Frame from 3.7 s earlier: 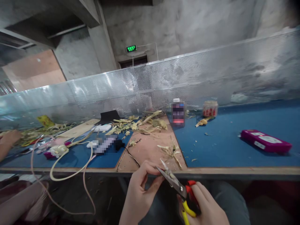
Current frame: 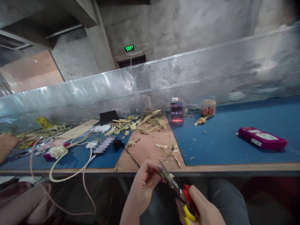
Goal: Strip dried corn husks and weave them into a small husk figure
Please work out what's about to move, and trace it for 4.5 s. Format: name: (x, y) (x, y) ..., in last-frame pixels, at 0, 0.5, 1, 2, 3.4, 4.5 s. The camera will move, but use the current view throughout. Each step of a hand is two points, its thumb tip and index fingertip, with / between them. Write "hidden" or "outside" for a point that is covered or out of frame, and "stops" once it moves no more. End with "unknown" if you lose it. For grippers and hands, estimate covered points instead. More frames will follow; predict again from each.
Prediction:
red and yellow scissors: (182, 197) (184, 196) (187, 193) (191, 190) (182, 193) (179, 192)
small knotted husk piece: (170, 177) (170, 176) (171, 176) (168, 178) (144, 157) (142, 152)
left hand: (160, 175)/(160, 174) (161, 175)/(159, 175) (163, 175)/(161, 173) (165, 177)/(164, 177) (143, 157)/(143, 156) (144, 154)/(145, 154)
right hand: (180, 203)/(185, 203) (183, 204)/(187, 203) (190, 202)/(190, 197) (198, 195)/(196, 187) (181, 184)/(192, 221) (182, 187)/(182, 222)

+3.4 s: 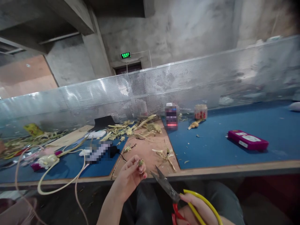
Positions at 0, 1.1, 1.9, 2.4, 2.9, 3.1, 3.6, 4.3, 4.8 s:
red and yellow scissors: (178, 199) (175, 198) (200, 168) (214, 151) stops
small knotted husk piece: (141, 163) (138, 158) (161, 169) (171, 180) (174, 184) (180, 178) (189, 177) (174, 156) (170, 154)
left hand: (140, 163)/(139, 163) (140, 160)/(141, 160) (156, 173)/(157, 170) (167, 189)/(171, 176) (171, 189)/(175, 179) (165, 172)/(170, 166) (173, 151)/(171, 156) (162, 160)/(162, 155) (162, 158)/(162, 154)

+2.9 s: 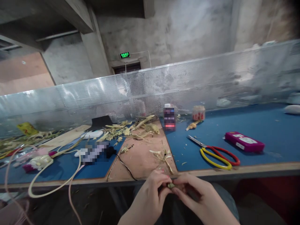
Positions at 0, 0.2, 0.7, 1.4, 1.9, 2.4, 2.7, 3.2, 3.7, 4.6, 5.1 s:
small knotted husk piece: (171, 186) (177, 180) (186, 179) (171, 157) (166, 155) (168, 157) (169, 157) (169, 163) (168, 164) (170, 166) (168, 167)
corn husk figure with loose strips: (164, 158) (164, 158) (164, 160) (160, 157) (161, 156) (165, 159) (166, 160) (168, 165) (168, 166) stops
left hand: (167, 192)/(171, 181) (162, 174)/(166, 167) (170, 152)/(168, 158) (159, 162)/(159, 156) (159, 159)/(159, 156) (163, 162)/(164, 157) (166, 166)/(166, 160) (168, 168)/(166, 162) (170, 170)/(164, 161) (172, 172)/(173, 169) (169, 170)/(169, 167)
right hand: (174, 190)/(173, 190) (181, 186)/(180, 184) (189, 184)/(193, 186) (175, 162)/(178, 163) (171, 159)/(174, 160) (171, 161)/(174, 163) (173, 160)/(176, 161) (175, 167)/(176, 166) (174, 171)/(175, 170) (178, 173)/(176, 173) (177, 172)/(176, 175)

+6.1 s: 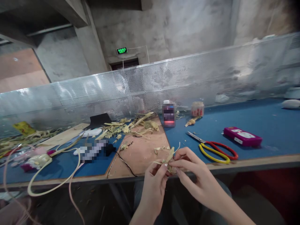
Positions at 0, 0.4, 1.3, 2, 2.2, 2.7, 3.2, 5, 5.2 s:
corn husk figure with loose strips: (168, 164) (167, 165) (169, 163) (169, 167) (169, 168) (168, 171) (170, 173) (100, 181) (103, 176)
left hand: (166, 164)/(167, 164) (166, 164)/(167, 165) (165, 162)/(164, 160) (175, 171)/(170, 161) (175, 172)/(170, 164) (173, 174)/(171, 167) (172, 172)/(175, 173) (97, 173)/(96, 172) (99, 167)/(97, 167)
right hand: (178, 170)/(170, 169) (172, 166)/(169, 156) (172, 158)/(174, 163) (174, 161)/(174, 167) (174, 164)/(175, 169) (174, 167)/(174, 169) (172, 170)/(172, 172) (119, 156)/(117, 157) (118, 145)/(119, 149)

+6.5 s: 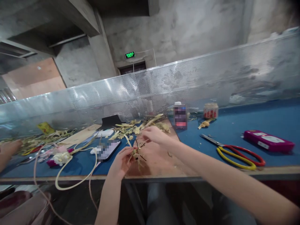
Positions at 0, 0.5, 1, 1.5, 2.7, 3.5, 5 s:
red and yellow scissors: (229, 152) (228, 151) (201, 153) (150, 177) (139, 169) (141, 170) (143, 169)
corn husk figure with loose strips: (136, 154) (125, 163) (120, 162) (120, 164) (127, 165) (126, 162) (126, 159)
left hand: (133, 150)/(132, 149) (122, 157)/(121, 156) (116, 157)/(115, 156) (117, 159)/(116, 159) (125, 159)/(124, 159) (124, 157)/(123, 158) (123, 152)/(122, 153)
right hand: (142, 133)/(142, 137) (232, 147)/(246, 157) (187, 152)/(189, 171) (147, 170)/(148, 190) (140, 160)/(136, 180) (142, 162)/(140, 181) (143, 162)/(145, 178)

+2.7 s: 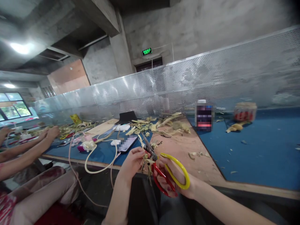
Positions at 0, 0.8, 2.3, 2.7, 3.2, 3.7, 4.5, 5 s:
red and yellow scissors: (162, 165) (165, 167) (168, 166) (181, 148) (239, 147) (272, 146) stops
corn husk figure with loose strips: (147, 159) (146, 156) (145, 153) (148, 143) (156, 145) (189, 169) (186, 153) (183, 152)
left hand: (145, 153)/(144, 153) (144, 151)/(143, 152) (142, 146)/(142, 147) (144, 140)/(144, 140) (152, 139)/(151, 141) (184, 163)/(182, 163) (185, 149)/(184, 149) (183, 153)/(184, 151)
right hand: (160, 156)/(157, 175) (163, 159)/(161, 177) (164, 159)/(166, 176) (178, 140)/(175, 156) (231, 139)/(241, 141) (191, 164)/(186, 169) (224, 140)/(222, 140) (189, 154)/(188, 156)

